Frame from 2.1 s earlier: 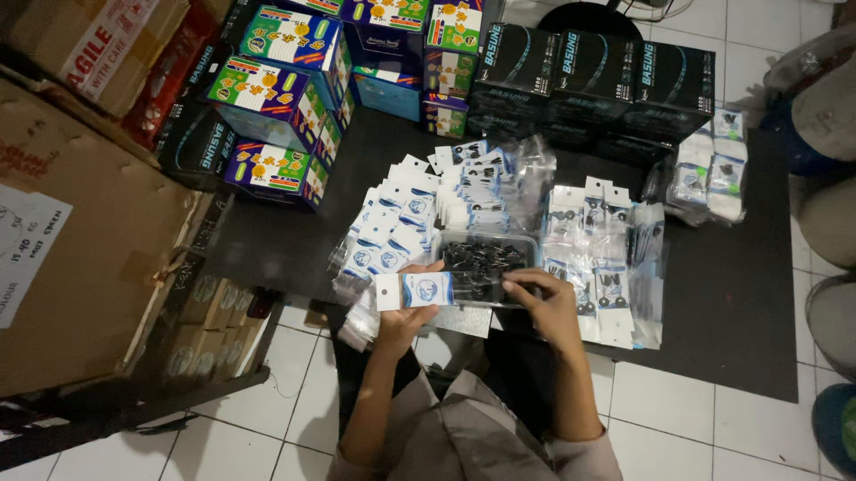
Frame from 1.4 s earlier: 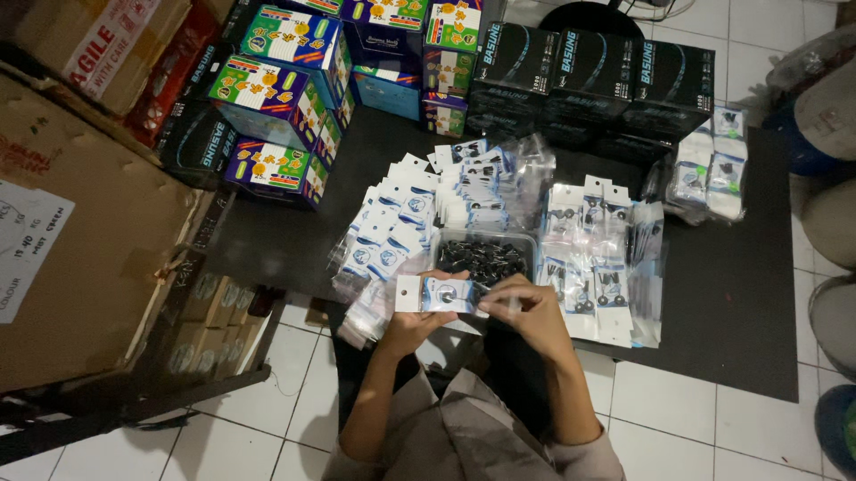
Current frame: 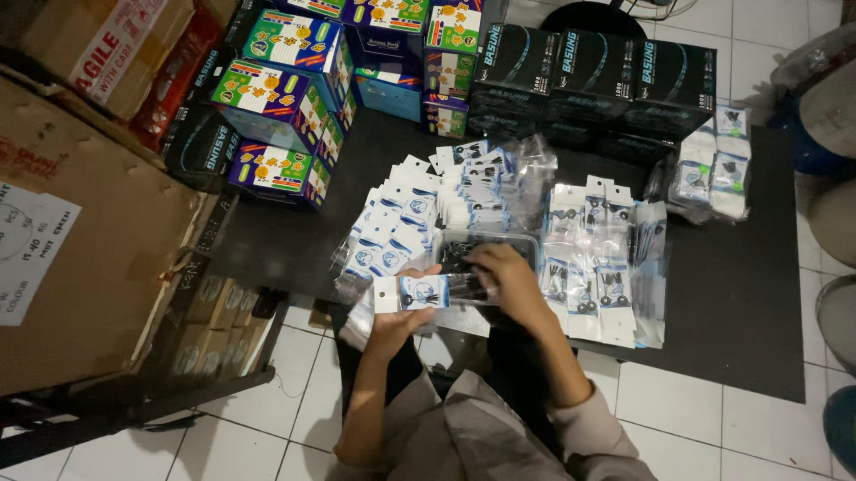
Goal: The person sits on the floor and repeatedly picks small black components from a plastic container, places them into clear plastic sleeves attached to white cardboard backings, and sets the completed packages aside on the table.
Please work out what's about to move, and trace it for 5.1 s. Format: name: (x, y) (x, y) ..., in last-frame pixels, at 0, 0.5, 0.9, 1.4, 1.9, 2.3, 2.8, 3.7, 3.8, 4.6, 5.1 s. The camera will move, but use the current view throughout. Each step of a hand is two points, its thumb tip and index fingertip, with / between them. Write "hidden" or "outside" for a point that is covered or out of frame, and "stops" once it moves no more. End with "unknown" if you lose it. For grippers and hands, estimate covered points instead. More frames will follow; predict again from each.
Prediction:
clear sleeve with white and blue card: (420, 293) (415, 289) (420, 291) (423, 291) (435, 293) (446, 296) (448, 298) (459, 304) (460, 304) (491, 217) (486, 201)
left hand: (438, 309)/(422, 279) (430, 307)/(415, 276) (433, 307)/(418, 274) (435, 307)/(420, 274) (455, 310)/(441, 277) (456, 299)/(450, 284) (464, 298)/(457, 282) (478, 305)/(473, 289) (477, 304)/(474, 290) (493, 241)/(450, 198) (474, 224)/(474, 215)
right hand: (476, 270)/(468, 264) (479, 273)/(473, 263) (494, 273)/(495, 242) (493, 274)/(492, 264) (501, 295)/(501, 284) (490, 297)/(503, 287) (481, 300)/(495, 289) (485, 308)/(489, 294) (488, 308)/(491, 293) (529, 226)/(529, 215) (516, 208)/(501, 200)

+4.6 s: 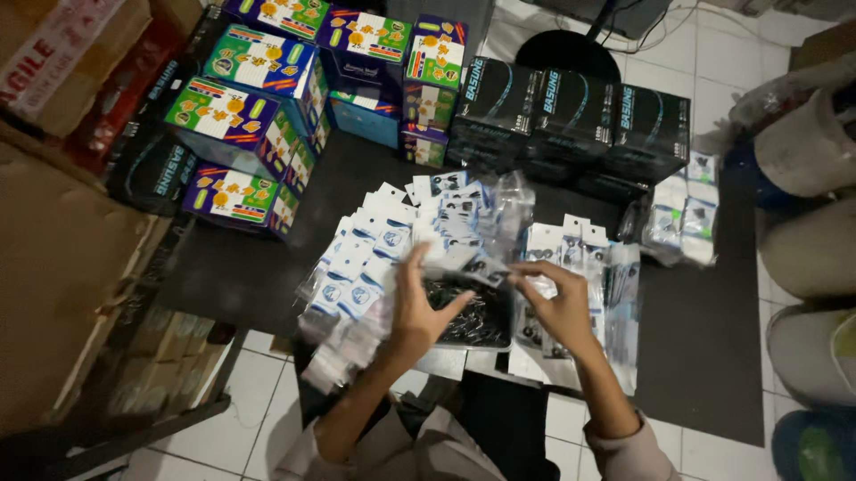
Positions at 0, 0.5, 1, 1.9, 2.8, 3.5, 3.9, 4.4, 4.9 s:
clear sleeve with white and blue card: (468, 263) (463, 243) (460, 246) (459, 258) stops
clear sleeve with white and blue card: hidden hidden hidden (350, 289) (347, 323) (380, 350) (400, 348) (397, 346) (376, 343)
left hand: (471, 294)/(427, 246) (451, 269)/(450, 259) (450, 270)/(450, 262) (359, 306)/(349, 270) (356, 325)/(377, 321) (363, 341)/(383, 334) (423, 353)/(432, 343) (426, 370)/(413, 328) (405, 360)/(390, 318)
right hand: (508, 281)/(508, 269) (494, 254)/(479, 246) (493, 270)/(480, 253) (489, 356)/(482, 341) (470, 364)/(462, 352) (434, 388)/(419, 375) (427, 393)/(418, 362) (467, 363)/(451, 340) (453, 319)/(445, 320)

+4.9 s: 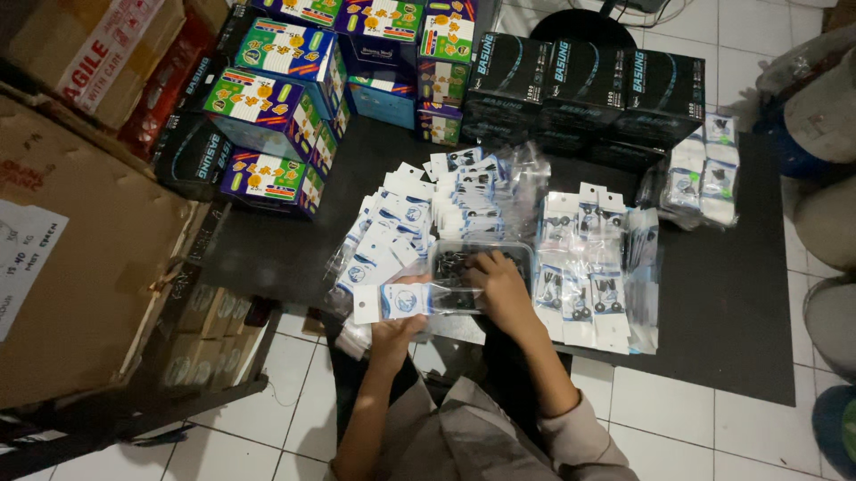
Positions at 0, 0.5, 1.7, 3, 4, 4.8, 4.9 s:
clear sleeve with white and blue card: (403, 301) (403, 301) (423, 308) (452, 320) (403, 299) (401, 302) (406, 306)
left hand: (430, 315)/(415, 278) (429, 316)/(411, 279) (452, 326)/(436, 282) (479, 336)/(469, 299) (429, 311)/(413, 275) (431, 317)/(415, 277) (434, 325)/(418, 287)
right hand: (474, 281)/(467, 283) (485, 294)/(474, 284) (498, 299)/(496, 295) (474, 325)/(487, 300) (465, 298)/(472, 283) (465, 296)/(466, 285) (479, 304)/(477, 297)

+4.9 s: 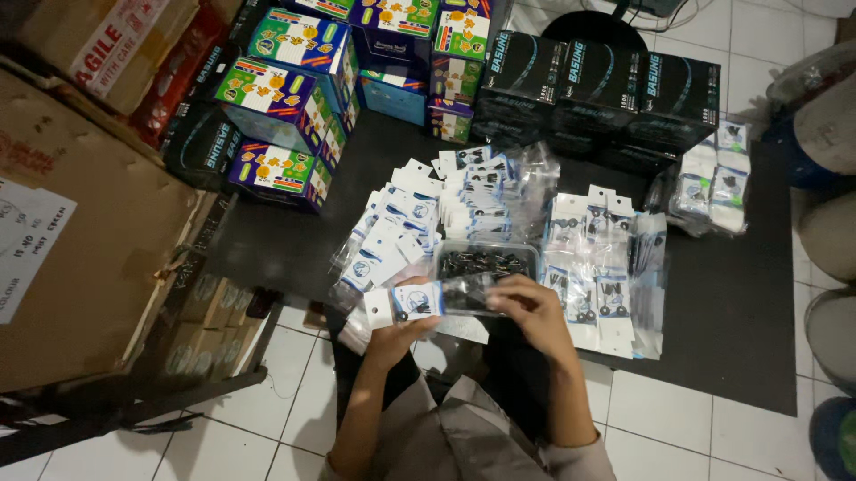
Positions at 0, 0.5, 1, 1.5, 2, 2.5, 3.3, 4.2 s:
clear sleeve with white and blue card: (413, 302) (438, 314) (445, 314) (452, 317) (454, 313) (451, 310) (451, 309) (468, 284)
left hand: (440, 322)/(425, 284) (464, 336)/(455, 292) (467, 336)/(461, 297) (471, 339)/(470, 305) (465, 316)/(468, 295) (464, 313)/(464, 296) (461, 308)/(450, 326) (476, 281)/(461, 296)
right hand: (486, 303)/(485, 296) (489, 321)/(500, 296) (478, 312)/(505, 296) (484, 326)/(488, 306) (482, 311)/(494, 302) (485, 317)/(491, 299) (482, 311)/(482, 300) (547, 282)/(531, 267)

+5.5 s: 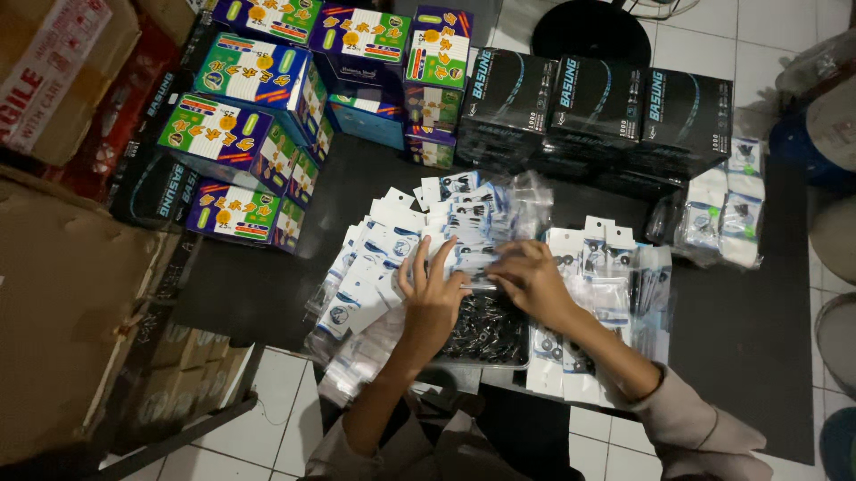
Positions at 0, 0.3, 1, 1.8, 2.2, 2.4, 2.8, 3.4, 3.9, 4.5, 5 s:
clear sleeve with white and blue card: (341, 313) (341, 313) (340, 308) (348, 325) (379, 352) (375, 362) (382, 363) (391, 361) (421, 366) (406, 374) (382, 360)
left hand: (470, 288)/(463, 285) (471, 292)/(466, 288) (350, 321)/(330, 288) (348, 334)/(335, 310) (351, 353)/(372, 343) (322, 370)/(358, 365) (342, 361)/(373, 366) (362, 369)/(373, 329) (419, 376)/(432, 371) (434, 415)/(414, 375) (416, 393)/(379, 355)
right hand: (493, 278)/(488, 273) (493, 289)/(485, 280) (497, 382)/(490, 366) (487, 405)/(479, 391) (412, 427)/(412, 378) (419, 415)/(422, 411) (413, 457)/(407, 413) (409, 457)/(412, 408) (456, 408)/(432, 387) (476, 413)/(459, 406) (460, 364)/(462, 354)

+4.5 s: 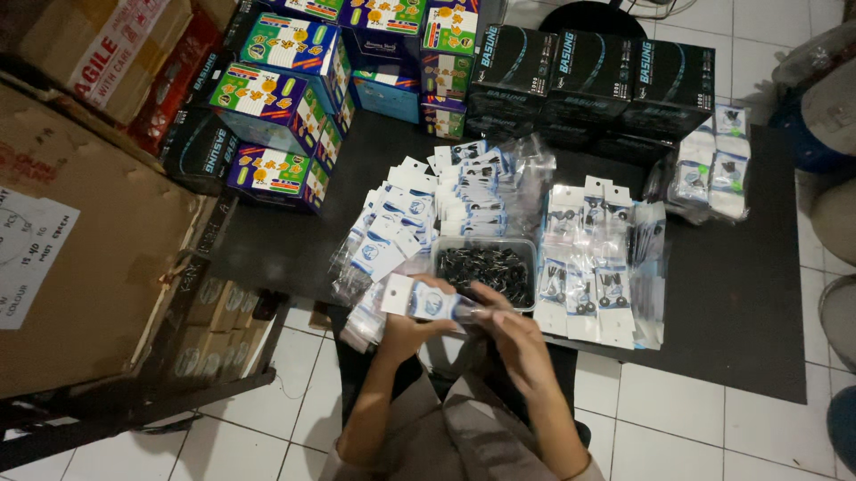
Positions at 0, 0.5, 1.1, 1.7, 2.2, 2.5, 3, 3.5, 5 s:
clear sleeve with white and blue card: (428, 302) (404, 294) (400, 292) (415, 295) (429, 297) (432, 295) (437, 298) (450, 293) (459, 303)
left hand: (455, 325)/(437, 289) (438, 309)/(405, 278) (431, 313)/(398, 277) (448, 320)/(412, 276) (462, 319)/(431, 280) (459, 308)/(438, 280) (465, 306)/(439, 283) (465, 310)/(439, 300) (463, 303)/(441, 334)
right hand: (493, 317)/(477, 314) (476, 300)/(478, 292) (504, 272)/(506, 263) (504, 294)/(507, 284) (484, 308)/(492, 303) (475, 314)/(487, 304) (482, 311)/(499, 293) (485, 309)/(494, 290) (488, 318)/(488, 304)

